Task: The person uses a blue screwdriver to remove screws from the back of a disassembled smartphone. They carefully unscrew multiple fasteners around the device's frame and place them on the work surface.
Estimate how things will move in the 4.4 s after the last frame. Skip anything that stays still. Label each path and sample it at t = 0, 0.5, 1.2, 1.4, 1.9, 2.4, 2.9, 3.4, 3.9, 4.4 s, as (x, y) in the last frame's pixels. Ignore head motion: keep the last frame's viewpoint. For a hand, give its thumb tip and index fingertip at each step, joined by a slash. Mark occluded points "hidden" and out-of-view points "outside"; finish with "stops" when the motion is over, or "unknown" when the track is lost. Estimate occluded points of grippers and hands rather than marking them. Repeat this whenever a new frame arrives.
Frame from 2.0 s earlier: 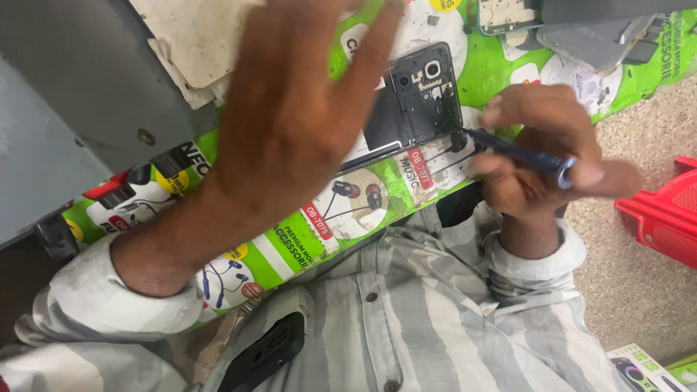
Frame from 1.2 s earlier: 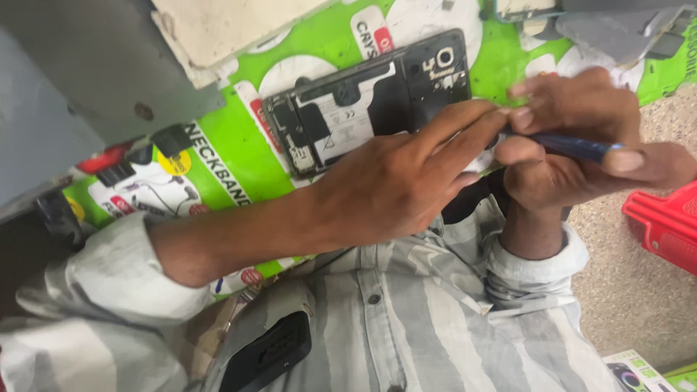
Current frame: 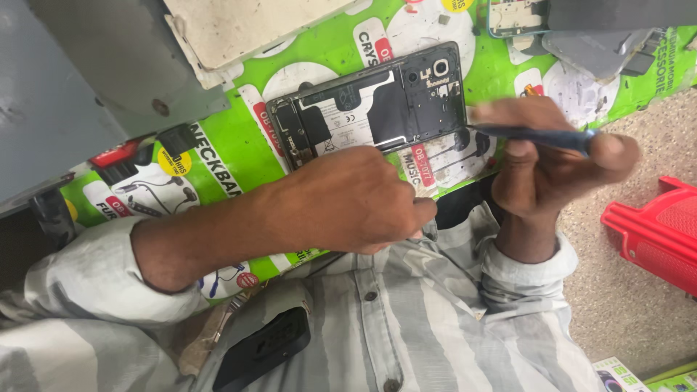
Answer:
blue screwdriver: (530, 134) (538, 145) (585, 136) (587, 128) (573, 139) (548, 178) (527, 159) (513, 158) (474, 180) (476, 179)
left hand: (403, 224)/(390, 211) (406, 252)/(391, 212) (406, 231)/(399, 209) (421, 236)/(398, 210) (397, 210)/(397, 201) (458, 184)/(450, 153) (326, 27)/outside (293, 26)/outside (425, 77)/(418, 64) (415, 128)/(426, 102)
right hand: (512, 136)/(587, 129) (504, 163)/(601, 158) (535, 131)/(693, 144) (544, 124)/outside (532, 132)/(678, 136) (502, 190)/(656, 190) (498, 162)/(619, 161) (485, 158)/(588, 160) (429, 177)/(504, 212) (440, 169)/(435, 157)

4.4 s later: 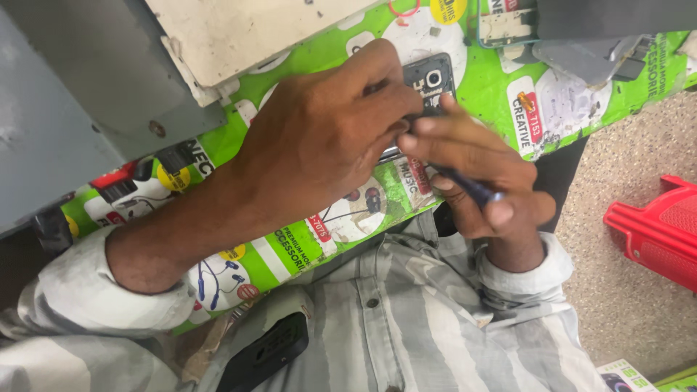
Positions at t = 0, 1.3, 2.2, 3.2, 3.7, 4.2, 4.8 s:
blue screwdriver: (463, 182) (471, 172) (466, 178) (565, 131) (562, 97) (557, 101) (557, 102)
left hand: (402, 135)/(409, 109) (391, 167)/(380, 101) (394, 166)/(381, 104) (335, 35)/(355, 13) (424, 107)/(426, 21) (368, 82)/(380, 56) (375, 58)/(378, 48)
right hand: (429, 174)/(422, 162) (458, 180)/(523, 195) (437, 179)/(525, 197) (525, 144)/(683, 122) (537, 112)/(692, 83) (528, 115)/(686, 72) (530, 117)/(676, 74)

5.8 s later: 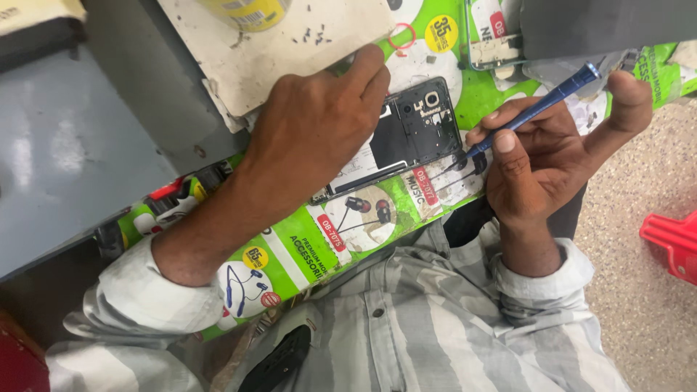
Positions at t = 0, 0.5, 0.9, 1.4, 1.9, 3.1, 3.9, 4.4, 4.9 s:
blue screwdriver: (525, 115) (521, 123) (521, 120) (515, 124) (513, 122) (537, 125) (481, 127) (440, 159) (445, 135)
black smartphone with back cover removed: (370, 145) (370, 145) (370, 145) (370, 145) (368, 162) (351, 161) (345, 160) stops
left hand: (357, 97)/(359, 91) (362, 115)/(358, 107) (358, 73)/(357, 77) (289, 64)/(301, 32) (374, 212)/(365, 130) (412, 204)/(377, 126) (407, 202)/(366, 142) (408, 204)/(365, 133) (401, 200)/(360, 131)
right hand: (500, 131)/(618, 81) (503, 132)/(619, 79) (502, 134)/(615, 80) (499, 137)/(618, 82) (497, 133)/(616, 81) (502, 130)/(626, 119) (450, 134)/(530, 125) (417, 166)/(473, 165) (428, 149)/(468, 119)

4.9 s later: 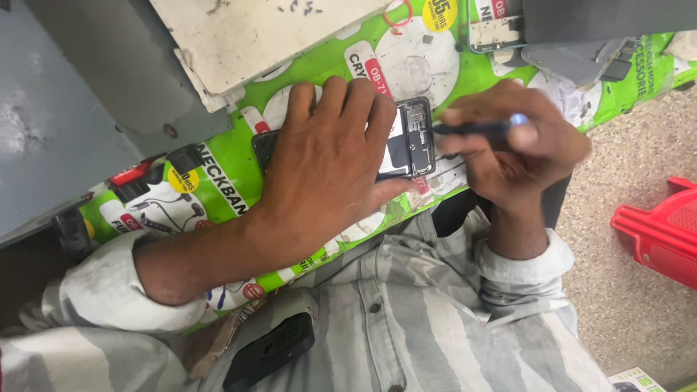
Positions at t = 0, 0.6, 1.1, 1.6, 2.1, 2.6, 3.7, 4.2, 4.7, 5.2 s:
blue screwdriver: (474, 128) (465, 126) (493, 117) (496, 101) (499, 98) (463, 134) (515, 137) (493, 125) (475, 147) (456, 176)
left hand: (408, 192)/(369, 116) (407, 184)/(372, 97) (411, 184)/(371, 101) (402, 185)/(386, 85) (399, 185)/(384, 86) (391, 190)/(385, 103) (415, 171)/(416, 135) (301, 59)/(341, 3) (288, 38)/outside (298, 46)/outside
right hand: (450, 143)/(506, 114) (449, 130)/(509, 110) (456, 115)/(572, 99) (457, 106)/(572, 76) (458, 109)/(569, 85) (444, 142)/(491, 120) (486, 132)/(609, 125) (468, 134)/(562, 101) (458, 146)/(517, 121) (449, 186)/(465, 188)

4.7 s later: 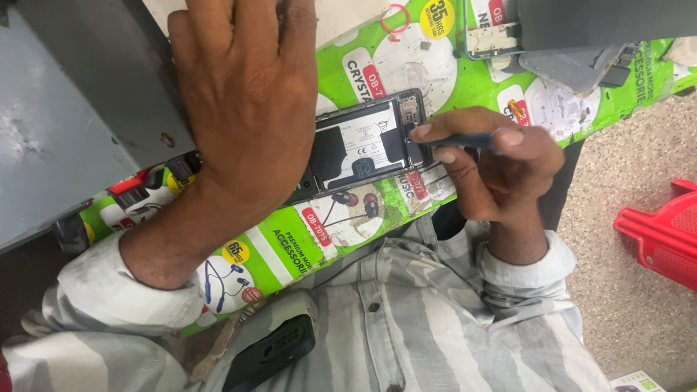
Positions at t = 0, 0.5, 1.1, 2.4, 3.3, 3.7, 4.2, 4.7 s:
blue screwdriver: (457, 140) (440, 168) (441, 149) (439, 151) (493, 148) (490, 113) (439, 173) (444, 161)
left hand: (275, 41)/outside (285, 48)/outside (318, 75)/(361, 2) (385, 171)/(400, 121) (396, 168)/(394, 152) (292, 47)/(312, 2) (290, 60)/outside (330, 68)/(355, 17)
right hand: (443, 141)/(493, 112) (434, 179)/(447, 179) (409, 161)/(457, 155) (436, 179)/(465, 151) (466, 150)/(569, 142) (468, 127)/(554, 93) (405, 176)/(452, 185) (403, 165)/(451, 170)

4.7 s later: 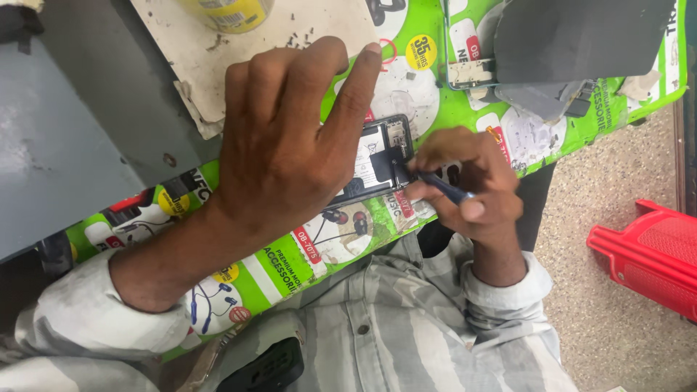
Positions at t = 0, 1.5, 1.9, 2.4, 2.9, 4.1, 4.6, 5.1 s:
blue screwdriver: (440, 185) (452, 180) (457, 171) (494, 171) (484, 143) (454, 116) (420, 134) (439, 135)
left hand: (335, 96)/(362, 52) (377, 207)/(396, 110) (379, 207)/(397, 123) (384, 207)/(407, 153) (325, 89)/(349, 53) (386, 178)/(386, 124) (380, 178)/(370, 124) (380, 180)/(368, 130)
right hand: (399, 188)/(449, 194) (420, 193)/(494, 189) (415, 182)/(488, 171) (464, 168)/(575, 161) (450, 141)/(551, 133) (426, 122)/(505, 104) (393, 147)/(438, 137) (427, 134)/(470, 116)

